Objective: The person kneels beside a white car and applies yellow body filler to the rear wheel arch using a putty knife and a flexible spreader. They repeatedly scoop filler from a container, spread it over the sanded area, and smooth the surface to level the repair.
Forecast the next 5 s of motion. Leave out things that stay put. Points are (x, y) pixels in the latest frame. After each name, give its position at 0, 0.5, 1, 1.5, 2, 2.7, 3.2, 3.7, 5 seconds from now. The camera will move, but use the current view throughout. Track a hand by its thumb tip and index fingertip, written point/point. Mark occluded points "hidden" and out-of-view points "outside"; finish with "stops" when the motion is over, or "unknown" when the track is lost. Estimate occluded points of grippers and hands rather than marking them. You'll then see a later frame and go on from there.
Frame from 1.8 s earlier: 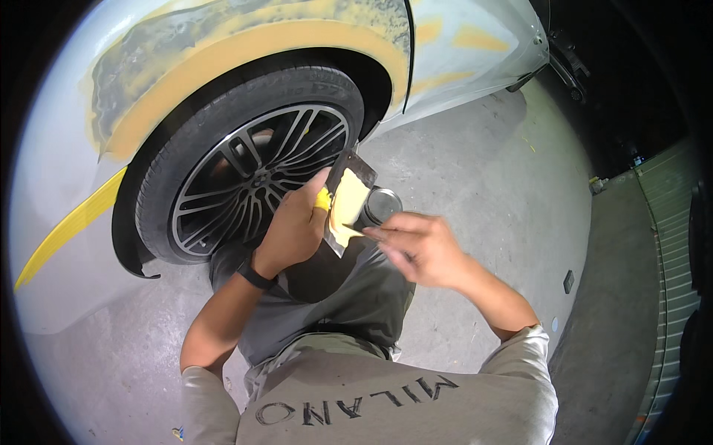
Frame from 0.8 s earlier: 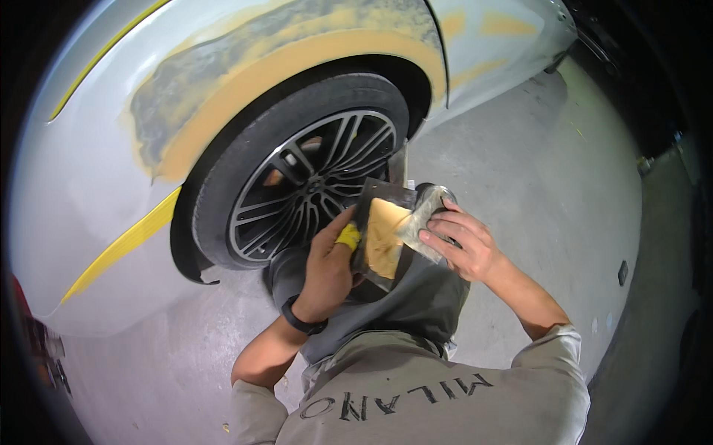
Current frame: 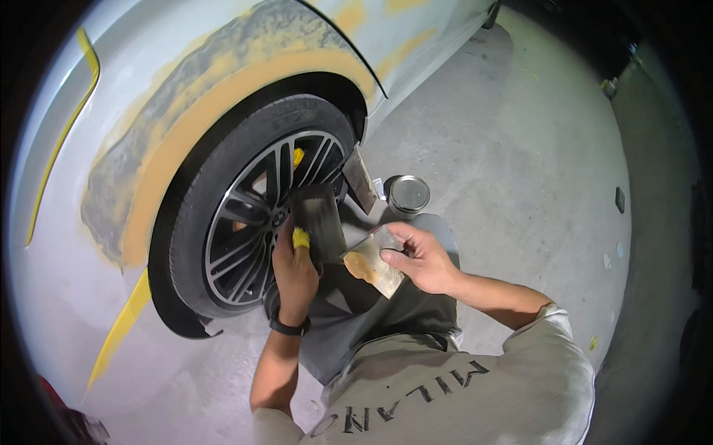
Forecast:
wide metal putty knife: (319, 225) (332, 251) (350, 250) (346, 244) (339, 239) (337, 236) (340, 263) (359, 250) outside
flexible filler spreader: (375, 260) (378, 236) (376, 235) (377, 236) (376, 230) (371, 244) (394, 239) (381, 269) hidden
left hand: (303, 247)/(308, 223) (306, 266)/(315, 239) (319, 260)/(328, 228) (317, 254)/(322, 223) (309, 248)/(314, 217) (309, 254)/(313, 226) (310, 272)/(320, 248) (329, 255)/(342, 230) unknown
right hand: (382, 255)/(370, 238) (408, 261)/(376, 255) (393, 249)/(399, 245) (391, 250)/(382, 245) (385, 258)/(375, 249) (397, 264)/(375, 253) (418, 262)/(397, 248) (384, 260)/(376, 233) unknown

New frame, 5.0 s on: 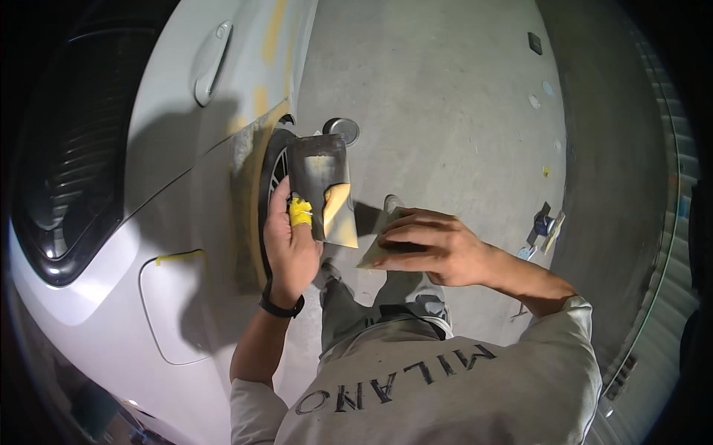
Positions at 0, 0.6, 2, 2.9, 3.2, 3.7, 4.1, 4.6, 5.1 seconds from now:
wide metal putty knife: (322, 189) (291, 300) (310, 298) (299, 289) (302, 300) (306, 299) (305, 296) (306, 292) (315, 306)
flexible filler spreader: (384, 239) (326, 343) (342, 321) (327, 234) (251, 154) (237, 180) (227, 155) (226, 150) (230, 184)
left hand: (301, 215)/(300, 177) (267, 313)/(260, 278) (277, 304)/(282, 275) (279, 298)/(282, 280) (290, 309)/(295, 295) (293, 304)/(298, 293) (290, 299)/(293, 287) (292, 297)/(298, 287) (301, 301)/(308, 290)
right hand: (413, 261)/(376, 267) (357, 356)/(313, 358) (357, 339)/(322, 345) (330, 235)/(325, 214) (268, 166)/(247, 154) (253, 190)/(225, 182) (236, 170)/(215, 159) (236, 158)/(215, 155) (238, 208)/(213, 190)

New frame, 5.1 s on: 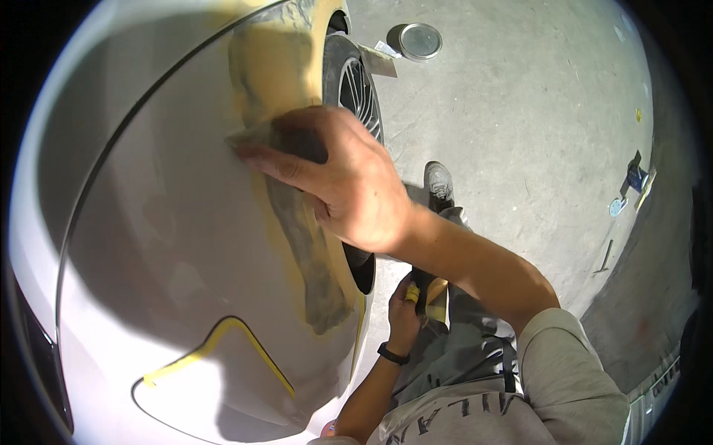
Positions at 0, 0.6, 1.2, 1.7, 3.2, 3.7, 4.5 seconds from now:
wide metal putty knife: (431, 296) (412, 323) (398, 275) (420, 287) (435, 257) (440, 255) (439, 254)
flexible filler spreader: (278, 139) (304, 260) (345, 324) (463, 300) (270, 48) (282, 43) (300, 50)
left hand: (412, 291)/(417, 272) (394, 314)/(402, 298) (382, 302)/(383, 289) (395, 305)/(399, 270) (419, 277)/(420, 253) (423, 265)/(424, 247) (424, 265)/(423, 243)
right hand: (306, 185)/(239, 167) (322, 285)/(287, 284) (356, 344)/(333, 347) (466, 333)/(441, 330) (283, 87)/(234, 78) (287, 82)/(247, 68) (301, 78)/(262, 65)

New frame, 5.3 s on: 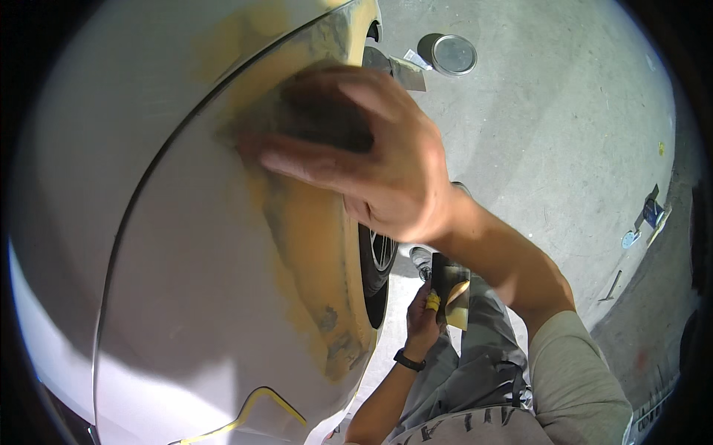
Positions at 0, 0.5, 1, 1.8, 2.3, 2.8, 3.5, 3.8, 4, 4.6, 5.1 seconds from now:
wide metal putty knife: (450, 290) (448, 288) (447, 289) (443, 319) (439, 280) (431, 291) (419, 289) (423, 312) (435, 314) (419, 308) (413, 312)
flexible filler spreader: (299, 117) (293, 87) (302, 75) (322, 202) (342, 284) (354, 306) (408, 362) (476, 332) (482, 329) (337, 282) (335, 283)
left hand: (434, 302)/(437, 276) (432, 302)/(436, 276) (430, 304)/(434, 278) (425, 310)/(433, 294) (420, 308)/(424, 319) (417, 310)/(418, 307) (402, 313)/(413, 302) (400, 325)/(403, 300) (410, 325)/(413, 299) (402, 316)/(409, 297) (399, 322)/(403, 305)
right hand: (301, 167)/(259, 146) (302, 142)/(250, 134) (321, 124)/(260, 119) (320, 251)/(289, 235) (326, 312)/(338, 281) (351, 328)/(337, 329) (413, 380)/(395, 384) (475, 350)/(458, 341) (484, 346)/(462, 347) (358, 283)/(311, 297) (349, 281)/(303, 294)

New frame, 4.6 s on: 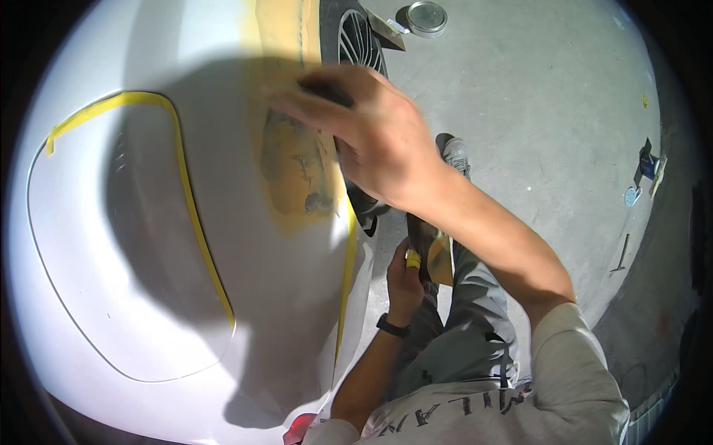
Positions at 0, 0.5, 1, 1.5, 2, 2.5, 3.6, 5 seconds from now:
wide metal putty knife: (430, 249) (423, 262) (426, 293) (424, 258) (425, 270) (429, 253) (474, 223) (470, 203)
flexible filler spreader: (317, 91) (315, 76) (300, 142) (330, 234) (289, 48) (333, 223) (554, 227) outside
left hand: (410, 261)/(415, 236) (406, 276)/(409, 254) (404, 282)/(413, 266) (407, 287)/(412, 276) (408, 280)/(414, 261) (404, 288)/(412, 276) (440, 238)/(434, 197) (445, 215)/(443, 188)
right hand: (347, 120)/(280, 96) (334, 99)/(270, 77) (302, 185)/(266, 168) (336, 281)/(306, 269) (277, 96)/(253, 58) (334, 277)/(306, 264) (553, 284)/(539, 259) unknown

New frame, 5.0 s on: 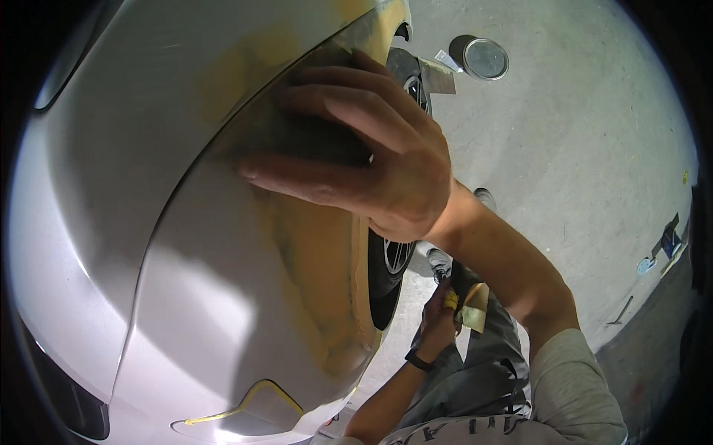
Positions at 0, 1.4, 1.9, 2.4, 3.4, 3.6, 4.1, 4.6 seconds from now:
wide metal putty knife: (470, 296) (471, 330) (465, 341) (466, 292) (454, 313) (453, 312) (476, 319) (559, 261)
flexible filler spreader: (299, 125) (352, 168) (378, 216) (390, 279) (388, 333) (392, 336) (452, 414) (615, 246)
left hand: (449, 304)/(455, 278) (453, 315)/(460, 307) (451, 316)/(451, 320) (449, 321)/(450, 317) (436, 317)/(438, 306) (435, 315)/(437, 302) (451, 353)/(466, 327) (533, 279)/(546, 250)
right hand: (303, 180)/(256, 176) (323, 227)/(320, 196) (375, 277)/(346, 264) (383, 326)/(366, 322) (379, 356)/(372, 365) (387, 357)/(375, 365) (451, 431)/(431, 442) (616, 266)/(610, 259)

